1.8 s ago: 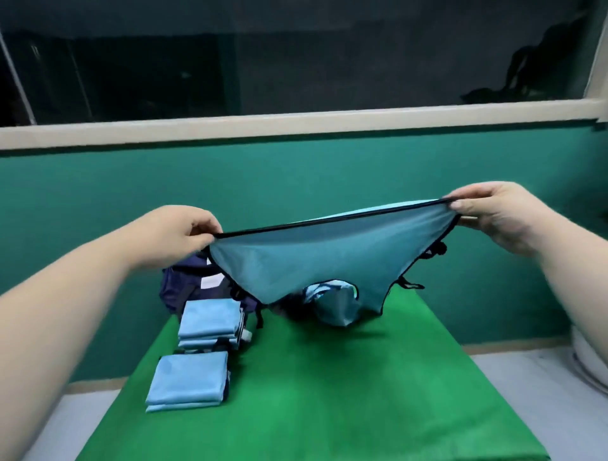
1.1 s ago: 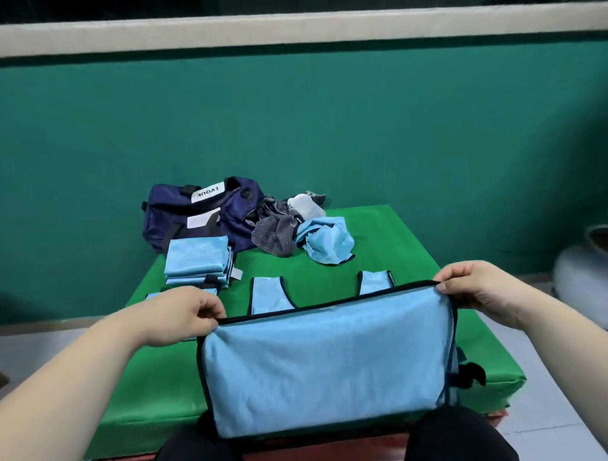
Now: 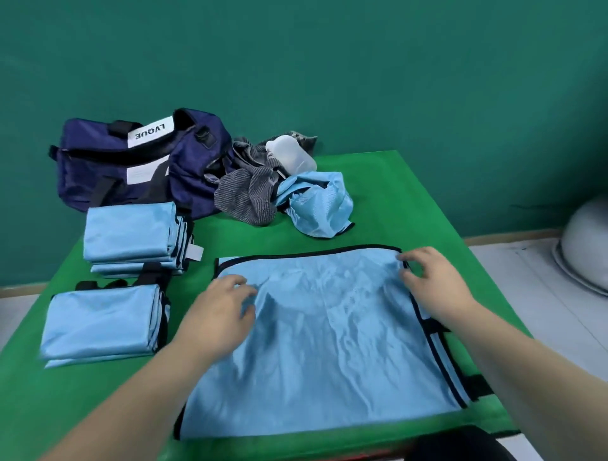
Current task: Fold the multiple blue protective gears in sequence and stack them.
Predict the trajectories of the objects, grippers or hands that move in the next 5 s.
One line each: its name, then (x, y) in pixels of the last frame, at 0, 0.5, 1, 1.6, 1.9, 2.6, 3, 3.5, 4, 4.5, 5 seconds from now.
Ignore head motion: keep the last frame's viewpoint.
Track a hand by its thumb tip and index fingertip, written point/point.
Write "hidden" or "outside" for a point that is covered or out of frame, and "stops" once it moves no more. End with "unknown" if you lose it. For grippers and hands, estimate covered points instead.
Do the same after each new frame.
light blue vest with black trim: (318, 344) (317, 344) (318, 344) (320, 350) (320, 350) (318, 345) (327, 374) (321, 321) (306, 328) (302, 326) (266, 313)
left hand: (251, 304)/(255, 292) (248, 382)/(248, 336) (247, 379)/(249, 339) (187, 459)/(192, 428) (187, 448)/(190, 430) (183, 441)/(187, 434) (155, 420)/(152, 424) (205, 287)/(201, 289) (228, 378)/(231, 357) (260, 403)/(231, 361) (185, 288)/(175, 263)
right hand: (401, 268)/(398, 256) (390, 353)/(401, 312) (405, 351)/(409, 312) (453, 421)/(443, 399) (463, 406)/(457, 393) (459, 398)/(461, 397) (499, 383)/(508, 386) (415, 271)/(421, 273) (324, 289)/(328, 289) (237, 300)/(232, 301) (255, 215)/(240, 213)

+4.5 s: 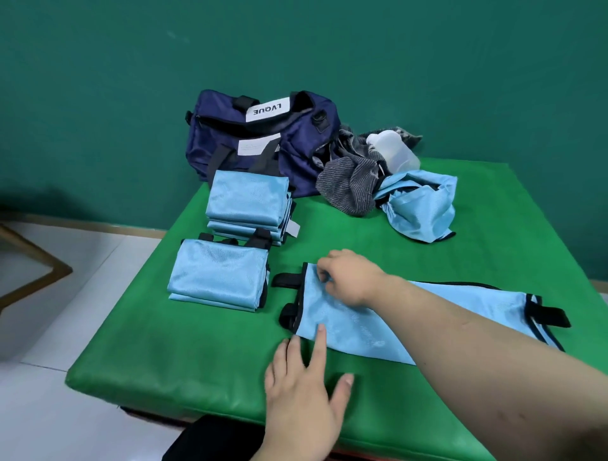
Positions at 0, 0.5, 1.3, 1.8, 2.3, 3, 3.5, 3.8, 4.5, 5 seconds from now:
light blue vest with black trim: (399, 323) (397, 301) (490, 251) (554, 88) (382, 331) (378, 332) (369, 325) (369, 327) (379, 336) (375, 335)
left hand: (351, 385)/(322, 337) (326, 259)/(326, 233) (411, 149)/(442, 80) (428, 92)/outside (342, 389)/(352, 368) (323, 331)/(324, 319) (315, 267)/(296, 253) (313, 260)/(297, 251) (386, 280)/(396, 277) (372, 288)/(382, 263)
right hand: (331, 282)/(326, 282) (389, 204)/(380, 199) (599, 148)/(606, 64) outside (437, 379)/(434, 371) (444, 344)/(437, 338) (430, 309)/(427, 310) (429, 310)/(426, 313) (429, 311)/(424, 311) (409, 317)/(408, 276)

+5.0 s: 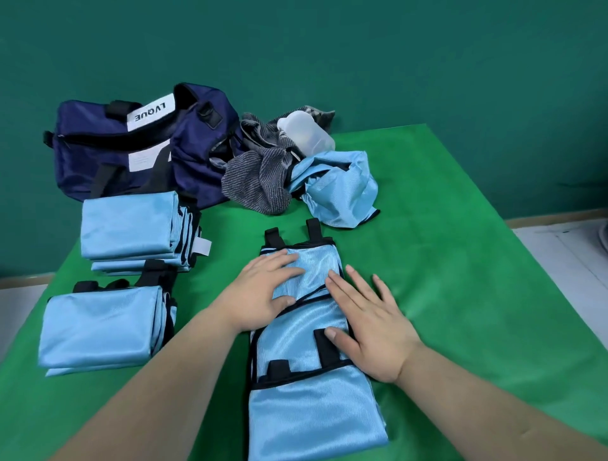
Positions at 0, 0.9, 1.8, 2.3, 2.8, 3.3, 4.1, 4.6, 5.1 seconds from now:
light blue vest with black trim: (306, 350) (308, 348) (309, 343) (304, 356) (304, 354) (303, 322) (335, 374) (328, 414) (326, 414)
left hand: (297, 295)/(304, 264) (295, 296)/(302, 263) (287, 288)/(297, 264) (254, 412)/(262, 380) (261, 425)/(272, 390) (259, 303)/(258, 280) (275, 352)/(282, 323) (295, 340)/(299, 310) (278, 326)/(283, 308)
right hand: (329, 327)/(329, 275) (325, 323)/(330, 291) (332, 275)/(321, 249) (359, 403)/(356, 361) (366, 401)/(356, 401) (349, 296)/(331, 287) (353, 327)/(340, 307) (306, 399)/(315, 336) (305, 396)/(308, 331)

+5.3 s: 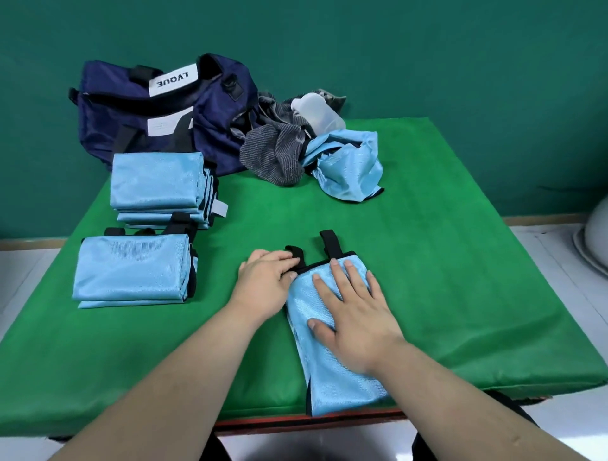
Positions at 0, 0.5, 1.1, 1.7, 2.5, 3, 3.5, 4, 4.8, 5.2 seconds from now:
light blue vest with black trim: (331, 340) (339, 350) (350, 341) (344, 310) (346, 332) (345, 332) (355, 347) (360, 340) (351, 307) (352, 311)
left hand: (293, 269)/(298, 254) (318, 329)/(321, 295) (315, 338)/(312, 289) (314, 322)/(312, 276) (309, 389)/(309, 348) (314, 382)/(308, 348) (308, 374)/(312, 369) (316, 334)/(313, 333) (340, 314)/(334, 274) (336, 318)/(331, 276)
right hand: (313, 317)/(318, 271) (345, 330)/(341, 288) (362, 313)/(347, 277) (364, 292)/(352, 261) (394, 371)/(387, 348) (403, 355)/(394, 349) (397, 382)/(397, 374) (404, 314)/(411, 327) (368, 273)/(381, 250) (370, 298)/(372, 263)

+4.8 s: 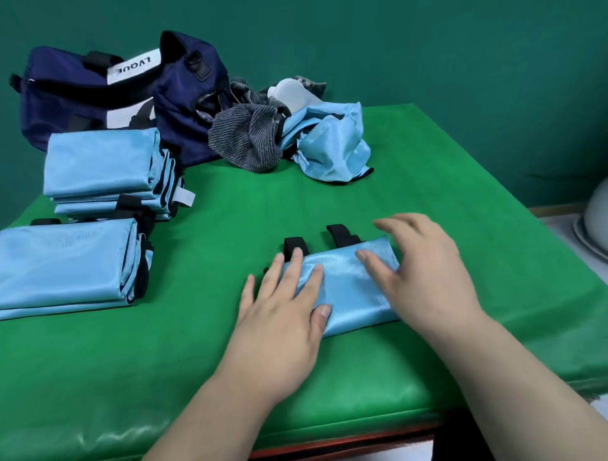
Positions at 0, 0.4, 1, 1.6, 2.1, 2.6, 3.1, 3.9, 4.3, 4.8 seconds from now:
light blue vest with black trim: (342, 290) (343, 293) (335, 294) (339, 301) (206, 331) (78, 238) (96, 249) (77, 248) (60, 249) (60, 249)
left hand: (328, 302)/(320, 256) (323, 307)/(316, 259) (296, 302)/(292, 268) (288, 324)/(300, 279) (88, 402)/(104, 317) outside (2, 276)/(26, 219) outside/(2, 209) (107, 260)/(126, 211) (296, 220)/(298, 189)
right hand: (361, 249)/(375, 224) (366, 281)/(366, 241) (375, 278)/(366, 253) (385, 291)/(383, 263) (254, 337)/(229, 309) (91, 244)/(59, 198) (103, 262)/(95, 216) (83, 254)/(96, 187) (179, 228)/(176, 185) (339, 158)/(334, 125)

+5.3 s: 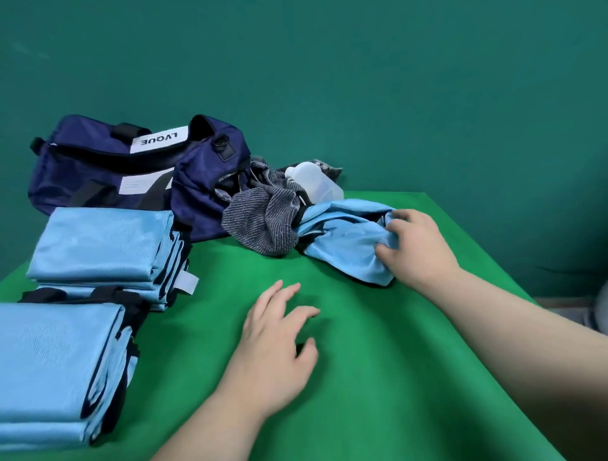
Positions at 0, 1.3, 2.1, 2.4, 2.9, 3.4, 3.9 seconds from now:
light blue vest with black trim: (351, 244) (550, 355) outside outside outside outside (490, 436)
left hand: (311, 338)/(319, 308) outside outside outside outside (443, 400)/(458, 381) (431, 459)/(443, 412)
right hand: (380, 245)/(384, 233) (576, 148)/(557, 188) outside outside outside outside outside/(529, 434)

